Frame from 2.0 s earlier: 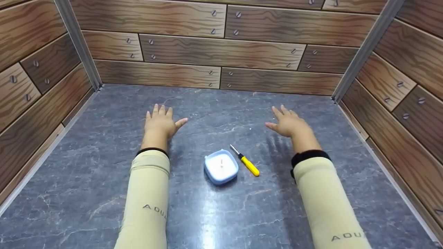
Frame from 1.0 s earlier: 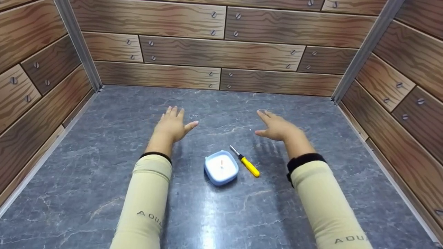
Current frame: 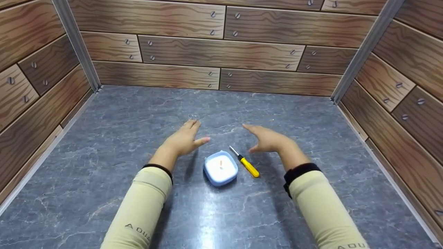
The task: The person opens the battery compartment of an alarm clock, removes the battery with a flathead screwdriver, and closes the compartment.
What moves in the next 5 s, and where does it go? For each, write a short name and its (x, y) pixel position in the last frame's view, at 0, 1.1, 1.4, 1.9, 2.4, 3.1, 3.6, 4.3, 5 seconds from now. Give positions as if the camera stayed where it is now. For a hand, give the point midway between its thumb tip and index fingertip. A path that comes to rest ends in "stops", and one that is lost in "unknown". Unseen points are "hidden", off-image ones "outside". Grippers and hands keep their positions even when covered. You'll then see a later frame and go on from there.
left hand: (213, 133) (226, 159) (227, 164) (224, 168) (225, 170) (226, 169) (227, 166) (227, 165) (226, 161)
right hand: (252, 140) (242, 155) (241, 159) (239, 164) (235, 169) (236, 168) (238, 164) (238, 164) (237, 160)

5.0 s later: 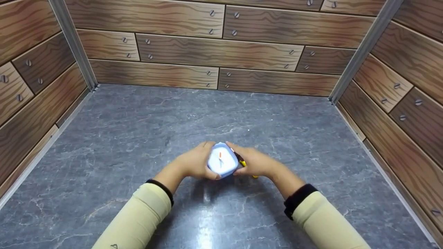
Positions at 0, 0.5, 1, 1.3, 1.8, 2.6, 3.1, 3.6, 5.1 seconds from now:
light blue alarm clock: (222, 160) (223, 160) (225, 158) (225, 159) (226, 160) (229, 158) (230, 157) (231, 161) (232, 157)
right hand: (236, 161) (237, 159) (239, 157) (240, 158) (240, 159) (244, 158) (246, 159) (247, 165) (245, 163)

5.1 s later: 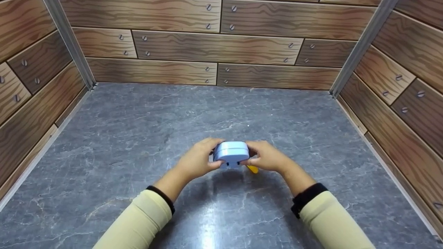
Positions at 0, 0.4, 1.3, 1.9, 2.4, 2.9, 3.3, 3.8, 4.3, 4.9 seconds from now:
light blue alarm clock: (231, 154) (232, 153) (233, 155) (229, 155) (228, 153) (228, 154) (228, 156) (226, 164) (225, 168) (225, 172)
light blue battery cover: hidden (233, 166) (233, 167) (229, 167) (229, 163) (229, 164) (230, 165) (227, 172) (226, 174) (225, 177)
left hand: (231, 154) (233, 155) (234, 160) (230, 160) (228, 157) (228, 157) (228, 158) (226, 166) (225, 172) (225, 173)
right hand: (244, 159) (244, 158) (247, 161) (244, 155) (243, 154) (239, 155) (240, 157) (238, 164) (236, 167) (236, 170)

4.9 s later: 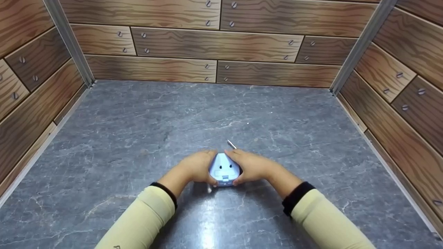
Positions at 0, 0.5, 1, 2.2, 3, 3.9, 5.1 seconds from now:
right hand: (236, 168) (234, 168) (229, 169) (229, 174) stops

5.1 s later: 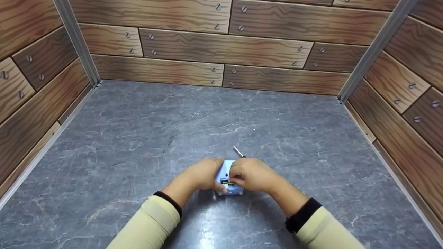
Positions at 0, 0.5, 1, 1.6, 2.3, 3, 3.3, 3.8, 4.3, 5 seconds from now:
yellow-handled screwdriver: (248, 162) (248, 162) (248, 162) (248, 162) (248, 162) (248, 162) (249, 165) (249, 163) (252, 156) (256, 150)
light blue battery cover: (230, 178) (232, 175) (250, 151) (255, 154) (255, 159) hidden hidden hidden (257, 161) (257, 161)
right hand: (238, 182) (240, 178) (256, 156) (262, 156) (264, 164) (256, 165) (255, 170) (259, 169) (262, 163) (264, 153)

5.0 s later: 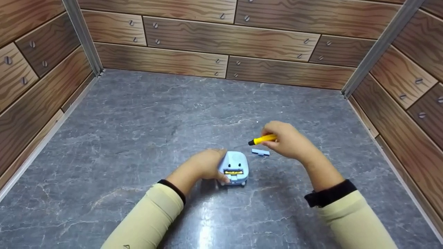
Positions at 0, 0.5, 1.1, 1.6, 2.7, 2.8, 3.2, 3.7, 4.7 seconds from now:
yellow-handled screwdriver: (260, 140) (261, 150) (260, 157) (262, 157) (269, 169) (269, 170) (268, 172) (271, 165) (269, 164)
right hand: (267, 145) (270, 152) (267, 158) (268, 160) (275, 174) (274, 175) (273, 177) (277, 170) (274, 169)

